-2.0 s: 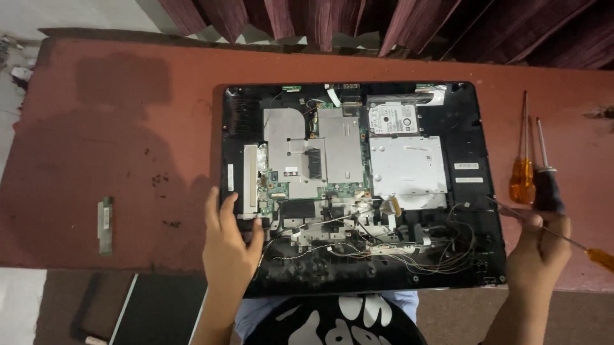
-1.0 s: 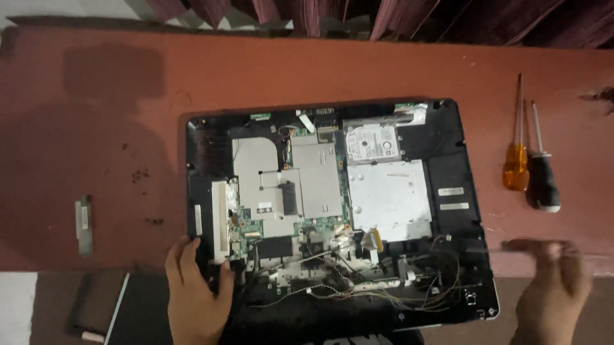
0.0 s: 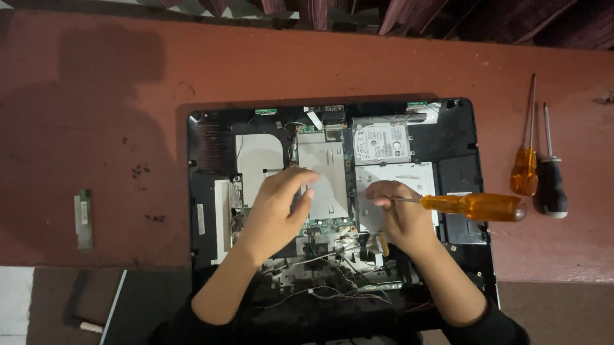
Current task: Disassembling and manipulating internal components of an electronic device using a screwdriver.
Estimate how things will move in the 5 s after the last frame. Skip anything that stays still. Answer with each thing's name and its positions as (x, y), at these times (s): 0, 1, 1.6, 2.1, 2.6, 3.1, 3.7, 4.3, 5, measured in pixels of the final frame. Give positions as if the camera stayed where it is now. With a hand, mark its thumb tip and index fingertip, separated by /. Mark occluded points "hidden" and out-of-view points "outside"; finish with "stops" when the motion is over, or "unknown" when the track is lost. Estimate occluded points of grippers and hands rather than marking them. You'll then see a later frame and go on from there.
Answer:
long screwdriver with orange handle: (427, 202) (376, 185) (383, 194) (384, 181) (389, 178) (386, 190) (391, 194) (412, 174) (453, 154)
left hand: (309, 190)/(318, 175) (407, 194)/(394, 185) (398, 207)/(382, 178) (378, 187)/(389, 177) (386, 194)/(381, 189) (387, 197)/(382, 192) (388, 202)/(379, 196) (380, 195)/(382, 183) (364, 177)/(374, 168)
right hand: (373, 196)/(375, 195) (359, 194)/(365, 201) (356, 210)/(356, 198) (365, 198)/(361, 204) (367, 196)/(362, 197) (363, 203)/(356, 196) (363, 206)/(356, 199) (366, 195)/(366, 198) (419, 165)/(411, 167)

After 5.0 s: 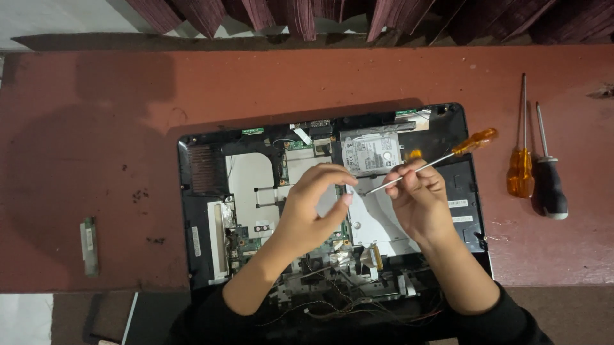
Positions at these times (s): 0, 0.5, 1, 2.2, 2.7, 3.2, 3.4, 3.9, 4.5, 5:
long screwdriver with orange handle: (441, 159) (440, 161) (446, 162) hidden hidden hidden (433, 164) (427, 171) (477, 79) (473, 84)
tiny dark screw: (364, 195) (351, 198) (350, 192) hidden hidden hidden hidden hidden hidden hidden
left hand: (347, 192)/(357, 182) (357, 198)/(356, 193) (344, 195)/(345, 193) (72, 212)/(78, 207) (70, 225)/(77, 209) (74, 234)/(55, 211) (78, 227)/(81, 217) (210, 240)/(192, 206) (342, 131)/(343, 100) (388, 99)/(400, 93)

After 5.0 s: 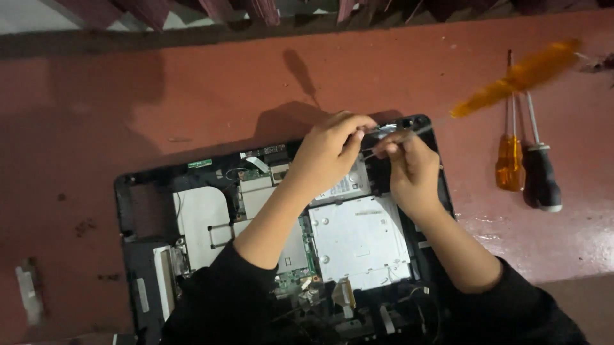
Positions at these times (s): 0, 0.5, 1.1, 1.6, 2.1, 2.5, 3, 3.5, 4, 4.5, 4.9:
long screwdriver with orange handle: (456, 113) (410, 163) (574, 150) (535, 140) (490, 135) (455, 136) (437, 139) (411, 159) (412, 174) (415, 179) (395, 146)
left hand: (362, 131)/(375, 122) (325, 103)/(336, 92) (340, 115)/(350, 107) (373, 205)/(385, 121) (378, 176)/(380, 112) (365, 149)/(374, 105) (366, 151)/(376, 106) (412, 159)/(418, 158) (415, 164)/(405, 170) (427, 177)/(424, 162) (417, 154)/(402, 141)
right hand: (389, 145)/(380, 154) (349, 186)/(342, 191) (435, 160)/(428, 161) (445, 125)/(436, 131) (415, 142)/(407, 144) (395, 150)/(389, 157) (390, 154)/(385, 163) (393, 161)/(391, 176) (390, 165)/(379, 168) (391, 162)/(377, 166) (382, 169)/(382, 171)

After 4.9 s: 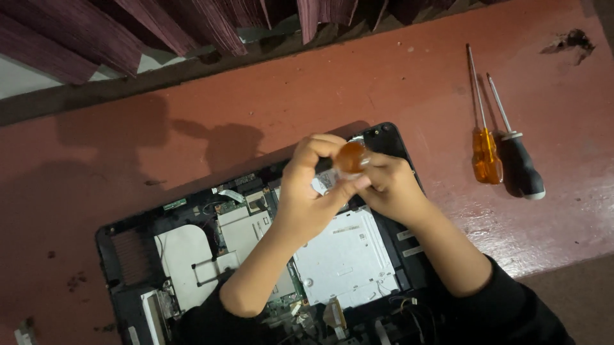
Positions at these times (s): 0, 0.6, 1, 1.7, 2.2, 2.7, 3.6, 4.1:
long screwdriver with orange handle: (349, 161) (360, 175) (374, 156) (373, 157) (389, 137) (388, 128) (495, 94) (468, 86)
tiny dark screw: hidden hidden hidden hidden hidden hidden (362, 159) (363, 173)
left hand: (362, 171)/(346, 159) (364, 175)/(347, 176) (370, 176)/(360, 172) (364, 170)/(360, 174) (357, 173)/(347, 164) (319, 155)/(335, 156) (329, 171)/(338, 164) (369, 177)/(354, 163)
right hand: (347, 183)/(347, 184) (353, 184)/(360, 185) (358, 178)/(348, 177) (357, 176)/(350, 181) (354, 170)/(349, 176) (353, 168)/(347, 164) (391, 140)/(389, 141) (398, 140)/(399, 137)

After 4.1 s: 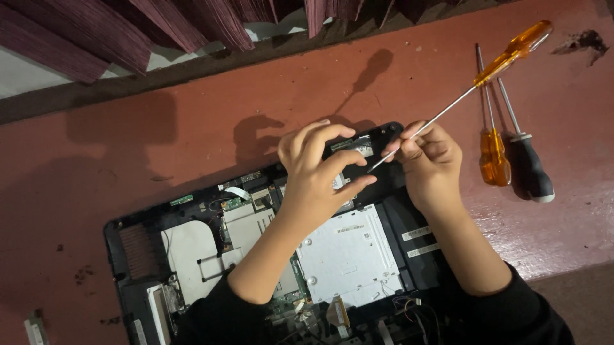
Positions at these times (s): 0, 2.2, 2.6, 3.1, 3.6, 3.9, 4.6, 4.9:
long screwdriver with orange handle: (477, 85) hidden hidden hidden hidden (425, 116) (376, 155) (388, 162)
left hand: (376, 176)/(360, 161) (37, 283)/(43, 269) (40, 282)/(42, 268) (39, 283)/(38, 264) (13, 307)/(4, 301) (115, 306)/(101, 282) (182, 298)/(154, 259) (326, 220)/(325, 173)

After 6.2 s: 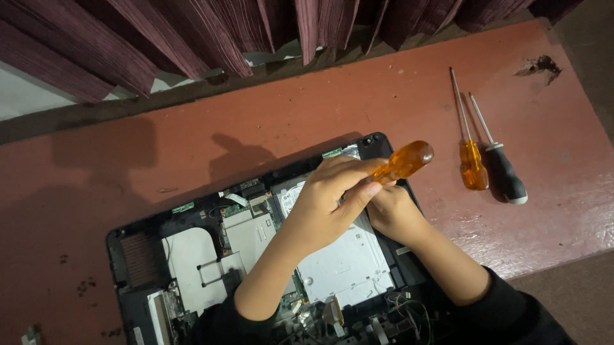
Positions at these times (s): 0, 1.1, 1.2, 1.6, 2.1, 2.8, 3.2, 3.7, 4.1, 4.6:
long screwdriver with orange handle: (384, 174) (381, 159) (392, 169) (385, 182) (382, 197) (392, 179) (394, 174) (382, 176) (394, 175) (382, 192)
left hand: (379, 186)/(385, 165) (383, 196)/(374, 157) (376, 185)/(376, 156) (379, 190)/(370, 182) (376, 198)/(361, 193) (378, 189)/(377, 184) (374, 185)/(381, 179) (374, 187)/(373, 182) (380, 201)/(376, 181) (379, 205)/(378, 180)
right hand: (362, 196)/(355, 197) (351, 194)/(347, 186) (349, 198)/(348, 188) (351, 196)/(346, 190) (357, 194)/(345, 195) (359, 195)/(349, 195) (360, 194)/(351, 195) (361, 193)/(356, 194) (362, 192)/(357, 193) (364, 193)/(362, 194)

